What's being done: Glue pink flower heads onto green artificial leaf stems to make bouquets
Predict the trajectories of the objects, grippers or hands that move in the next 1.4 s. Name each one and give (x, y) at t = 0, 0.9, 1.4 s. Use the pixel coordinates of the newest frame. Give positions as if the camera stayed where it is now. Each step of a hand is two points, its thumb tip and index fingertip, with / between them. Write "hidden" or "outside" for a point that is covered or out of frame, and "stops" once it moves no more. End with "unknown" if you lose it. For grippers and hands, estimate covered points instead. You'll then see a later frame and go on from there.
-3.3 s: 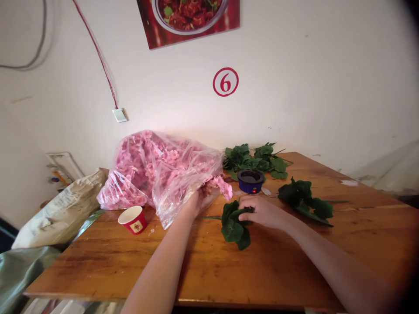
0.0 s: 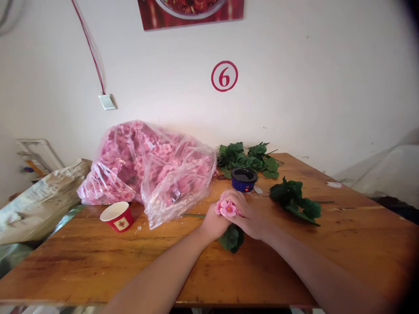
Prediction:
left hand: (238, 211)/(238, 212) (239, 218)/(234, 220) (234, 209)/(233, 214)
right hand: (225, 213)/(221, 205) (231, 210)/(227, 214) (224, 211)/(221, 210)

